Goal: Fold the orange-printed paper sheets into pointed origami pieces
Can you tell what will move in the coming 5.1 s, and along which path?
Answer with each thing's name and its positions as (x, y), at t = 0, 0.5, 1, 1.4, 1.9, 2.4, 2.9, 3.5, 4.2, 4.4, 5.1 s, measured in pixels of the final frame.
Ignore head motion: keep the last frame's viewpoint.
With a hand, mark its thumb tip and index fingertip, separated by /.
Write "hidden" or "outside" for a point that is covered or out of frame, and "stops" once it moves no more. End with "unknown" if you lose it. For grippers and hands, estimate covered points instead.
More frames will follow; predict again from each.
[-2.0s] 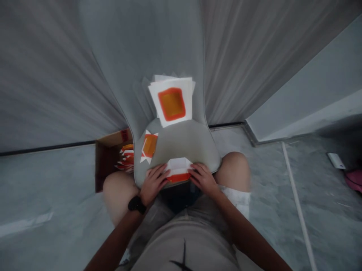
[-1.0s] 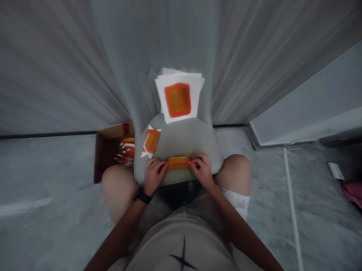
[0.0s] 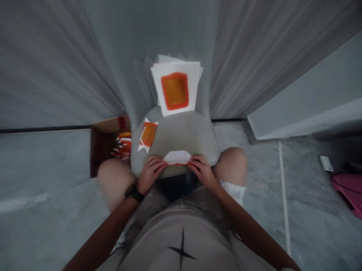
orange and white folded paper: (177, 158) (177, 157) (179, 156) (183, 164) (185, 168) (183, 187) (182, 186) (184, 188) (185, 190) stops
left hand: (165, 165)/(168, 163) (165, 160)/(166, 157) (177, 166)/(181, 157) (175, 168)/(182, 164) (178, 174)/(183, 169) (183, 186)/(182, 181) (182, 187)/(183, 180) (184, 189)/(185, 183) (185, 183)/(186, 181) (186, 182)/(187, 180) (189, 178)/(190, 179)
right hand: (189, 165)/(187, 162) (192, 155)/(193, 155) (192, 159)/(186, 153) (188, 173)/(185, 162) (194, 172)/(189, 169) (188, 178)/(186, 177) (186, 176)/(184, 176) (188, 172)/(185, 172) (192, 165)/(187, 165) stops

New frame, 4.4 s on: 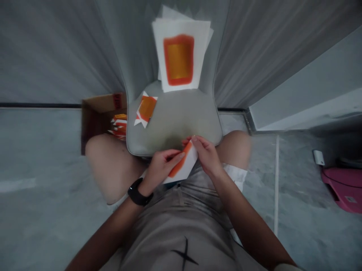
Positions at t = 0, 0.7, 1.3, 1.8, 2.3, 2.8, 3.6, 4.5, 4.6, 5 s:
left hand: (185, 154)/(186, 155) (188, 150)/(188, 154) (192, 147)/(192, 148) (190, 143)/(191, 144) (188, 142)/(189, 142) (190, 141)/(190, 145) (186, 143)/(186, 143) (188, 141)/(189, 143) stops

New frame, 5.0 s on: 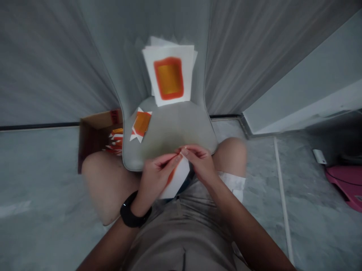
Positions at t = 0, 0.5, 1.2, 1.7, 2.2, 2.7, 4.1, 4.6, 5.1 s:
orange and white folded paper: (177, 177) (176, 180) (177, 172) (172, 160) (165, 153) (164, 146) (163, 157) (169, 162) (170, 170)
left hand: (181, 157)/(183, 155) (181, 162)/(182, 161) (177, 168)/(178, 167) (169, 159)/(170, 158) (164, 155)/(165, 154) (171, 158)/(173, 156) (164, 156)/(165, 158) (170, 162)/(174, 164) (166, 160)/(169, 160)
right hand: (181, 150)/(180, 147) (183, 148)/(182, 150) (181, 147)/(179, 148) (184, 147)/(184, 147) (169, 168)/(169, 171) (176, 161)/(181, 156) (171, 173)/(172, 175) (179, 167)/(175, 170) (181, 172)/(180, 181)

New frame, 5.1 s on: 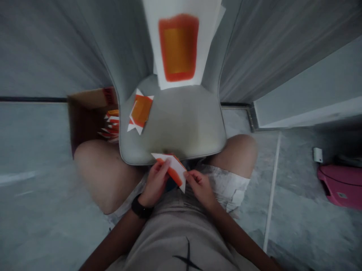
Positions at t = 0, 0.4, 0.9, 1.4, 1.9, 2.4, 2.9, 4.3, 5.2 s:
orange and white folded paper: (173, 169) (173, 166) (163, 168) (165, 175) (170, 164) (176, 131) (174, 131) (178, 131) (175, 133)
left hand: (169, 159)/(172, 157) (159, 162)/(160, 157) (151, 162)/(153, 159) (152, 169)/(154, 166) (158, 158)/(160, 157) (169, 125)/(168, 127) (168, 124)/(165, 122) (166, 125)/(164, 132) (175, 141)/(177, 128)
right hand: (184, 172)/(183, 179) (187, 161)/(184, 166) (174, 164)/(172, 166) (177, 168)/(175, 171) (182, 155)/(183, 159) (186, 128)/(185, 123) (183, 138)/(180, 127) (194, 133)/(192, 127) (173, 140)/(180, 123)

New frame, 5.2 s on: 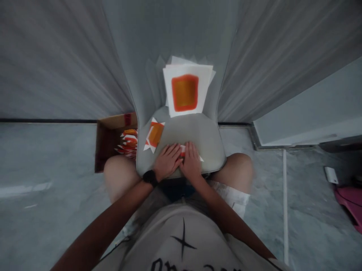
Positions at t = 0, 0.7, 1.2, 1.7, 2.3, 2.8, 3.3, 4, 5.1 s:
orange and white folded paper: (182, 152) (186, 153) (180, 155) (179, 169) (180, 179) (184, 165) (176, 155) (159, 133) (158, 137)
pile of pointed orange origami pieces: (154, 134) (154, 134) (154, 134) (154, 134) (154, 134) (154, 133) (158, 139) (165, 143) (153, 134)
left hand: (182, 159)/(184, 148) (182, 157)/(179, 142) (176, 162)/(172, 148) (163, 168)/(173, 168) (175, 173)/(176, 172) (156, 139)/(152, 136) (151, 135)/(149, 136) (155, 137)/(151, 132) (153, 140)/(147, 135)
right hand: (180, 157)/(186, 143) (187, 164)/(198, 151) (189, 158)/(189, 155) (194, 175)/(189, 174) (186, 179)/(184, 169) (186, 162)/(186, 162) (177, 152)/(179, 152) (160, 135)/(165, 136) (178, 143)/(176, 142)

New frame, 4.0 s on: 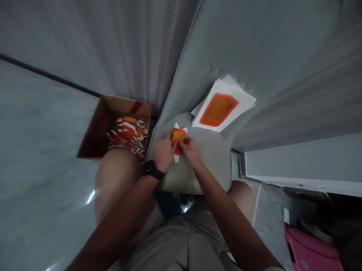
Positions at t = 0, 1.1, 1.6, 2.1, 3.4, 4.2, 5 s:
orange and white folded paper: (179, 138) (177, 141) (178, 138) (181, 138) (164, 130) (171, 131) (176, 136)
pile of pointed orange origami pieces: (178, 149) (173, 138) (174, 137) (173, 138) (165, 140) (165, 141) (168, 139)
left hand: (176, 141)/(172, 134) (175, 144)/(169, 136) (175, 145)/(174, 145) (177, 149)/(176, 146) (168, 135)/(163, 123) (171, 134)/(165, 121) (181, 139)/(181, 127)
right hand: (179, 140)/(181, 142) (196, 155)/(192, 153) (180, 138)/(181, 141) unknown

